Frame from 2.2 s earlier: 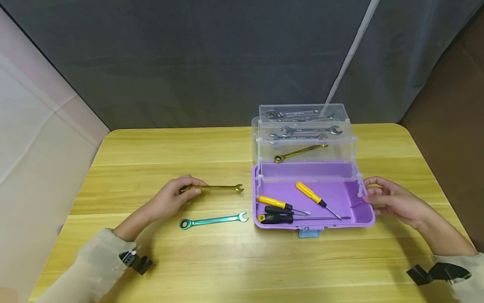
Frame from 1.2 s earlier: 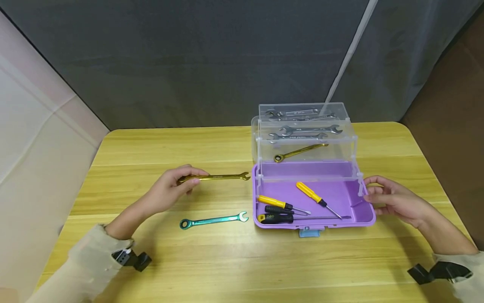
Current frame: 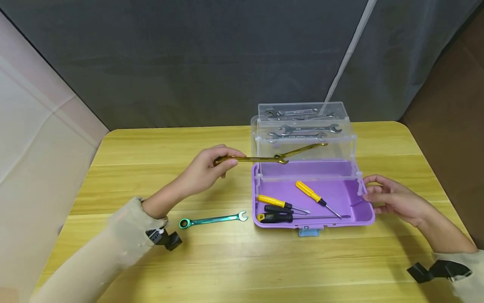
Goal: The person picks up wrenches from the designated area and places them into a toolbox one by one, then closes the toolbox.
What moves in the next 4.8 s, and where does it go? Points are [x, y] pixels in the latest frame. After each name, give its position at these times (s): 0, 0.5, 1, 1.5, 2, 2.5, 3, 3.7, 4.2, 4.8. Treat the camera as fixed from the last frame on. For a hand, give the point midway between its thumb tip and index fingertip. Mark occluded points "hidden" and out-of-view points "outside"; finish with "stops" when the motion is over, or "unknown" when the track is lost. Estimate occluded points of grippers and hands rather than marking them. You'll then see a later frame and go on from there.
gold ratchet wrench: [252, 159] [275, 157] [293, 155] [299, 156] [306, 156] [312, 155] stops
left hand: [231, 160] [255, 158] [274, 156] [280, 158] [278, 161] [283, 163] [282, 159] [283, 158] [271, 164] [243, 179]

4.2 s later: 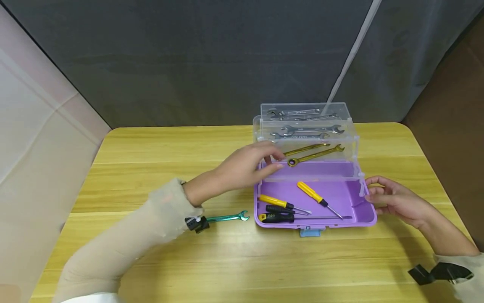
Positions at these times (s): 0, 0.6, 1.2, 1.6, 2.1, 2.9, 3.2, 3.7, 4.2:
left hand: [273, 164] [245, 178] [217, 196] [204, 207] [191, 216] [185, 223] [184, 221] [186, 216] [194, 212]

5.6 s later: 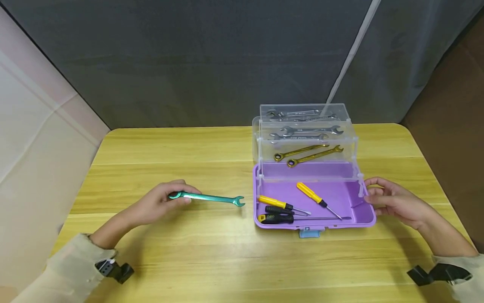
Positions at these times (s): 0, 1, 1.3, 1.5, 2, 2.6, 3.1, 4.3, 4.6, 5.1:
green ratchet wrench: [207, 198] [226, 179] [238, 174] [246, 171] [265, 164] [287, 161] [299, 163] [304, 164] [306, 166] [307, 169]
left hand: [186, 197] [203, 180] [215, 174] [223, 171] [243, 163] [265, 161] [278, 162] [272, 164] [273, 167] [273, 170]

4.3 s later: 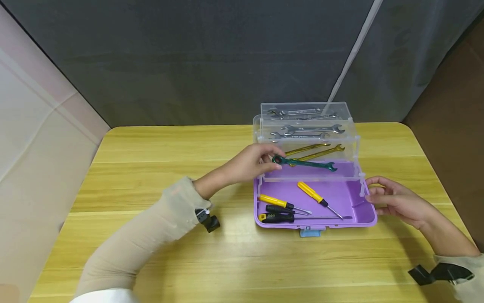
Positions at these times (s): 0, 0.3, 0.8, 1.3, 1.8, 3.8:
left hand: [273, 163] [274, 166] [274, 169] [273, 169] [270, 162] [249, 140]
right hand: [353, 193] [353, 193] [353, 193] [353, 193] [353, 191] [335, 143]

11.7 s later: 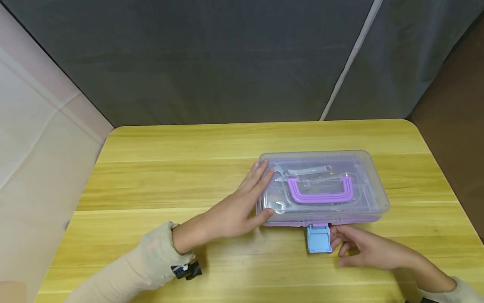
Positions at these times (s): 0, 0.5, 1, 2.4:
right hand: [322, 249] [310, 240] [313, 234] unknown

